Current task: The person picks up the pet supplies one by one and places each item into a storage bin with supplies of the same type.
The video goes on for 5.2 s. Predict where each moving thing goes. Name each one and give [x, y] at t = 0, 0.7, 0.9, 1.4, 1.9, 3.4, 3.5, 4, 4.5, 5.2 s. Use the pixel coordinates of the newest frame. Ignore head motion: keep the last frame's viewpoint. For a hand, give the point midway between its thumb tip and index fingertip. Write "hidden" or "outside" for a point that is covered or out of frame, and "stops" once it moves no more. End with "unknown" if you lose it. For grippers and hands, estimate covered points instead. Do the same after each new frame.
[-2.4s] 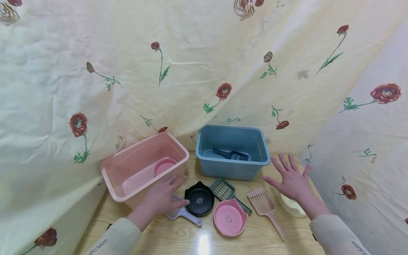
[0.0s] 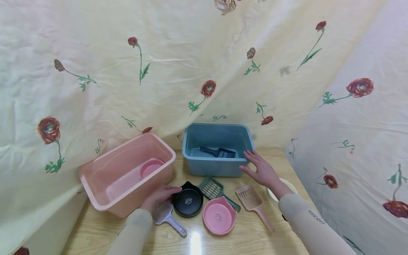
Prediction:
black cat-ear pet bowl: [188, 200] [188, 200] [188, 200] [190, 203] [189, 205] [178, 172] [170, 168] [135, 165] [127, 168] [123, 177]
left hand: [187, 190] [190, 192] [191, 192] [189, 193] [188, 194] [177, 156] [170, 152] [135, 150] [126, 155] [121, 164]

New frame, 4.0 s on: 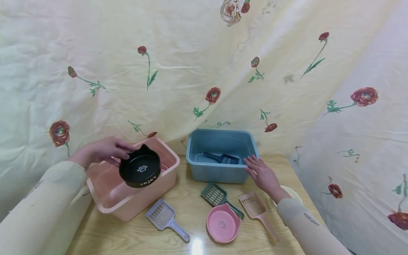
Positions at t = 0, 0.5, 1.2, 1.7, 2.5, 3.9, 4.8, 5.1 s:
black cat-ear pet bowl: [140, 168] [132, 171] [127, 180] [131, 188] stops
left hand: [140, 153] [131, 158] [126, 167] [130, 178] [133, 182] [145, 158] [190, 176] [204, 189]

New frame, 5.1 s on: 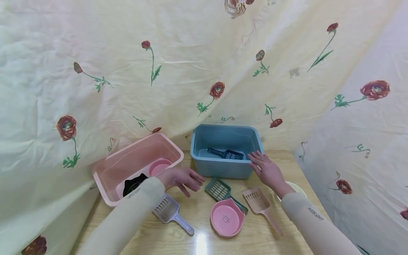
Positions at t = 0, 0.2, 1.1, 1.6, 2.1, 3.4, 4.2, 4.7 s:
pink cat-ear pet bowl: [227, 218] [227, 218] [227, 218] [227, 218] [227, 218] [219, 205] [193, 168] [166, 158]
left hand: [208, 185] [213, 192] [223, 206] [223, 208] [223, 208] [215, 195] [191, 157] [164, 148]

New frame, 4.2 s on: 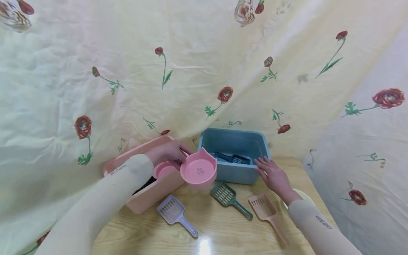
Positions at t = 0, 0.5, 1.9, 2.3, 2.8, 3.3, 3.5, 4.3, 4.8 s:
pink cat-ear pet bowl: [199, 170] [173, 159] [161, 162] [166, 164] [168, 166] stops
left hand: [197, 159] [172, 150] [159, 154] [163, 158] [166, 161] [164, 157] [164, 153] [166, 148] [172, 159]

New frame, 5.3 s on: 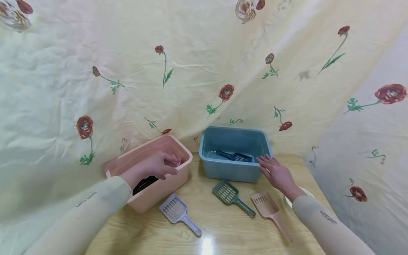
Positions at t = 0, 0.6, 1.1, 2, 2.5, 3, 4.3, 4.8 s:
left hand: [186, 167] [182, 166] [176, 176] [167, 182] [165, 180] stops
right hand: [265, 164] [265, 163] [265, 164] [267, 164] [290, 165] [313, 180] [321, 189] [316, 192]

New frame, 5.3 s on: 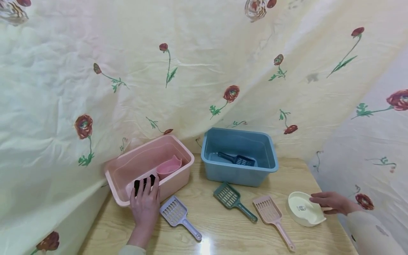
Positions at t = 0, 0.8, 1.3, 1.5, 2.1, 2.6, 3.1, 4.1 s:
left hand: [165, 182] [164, 181] [165, 181] [165, 181] [165, 181] [162, 181] [149, 185] [149, 186]

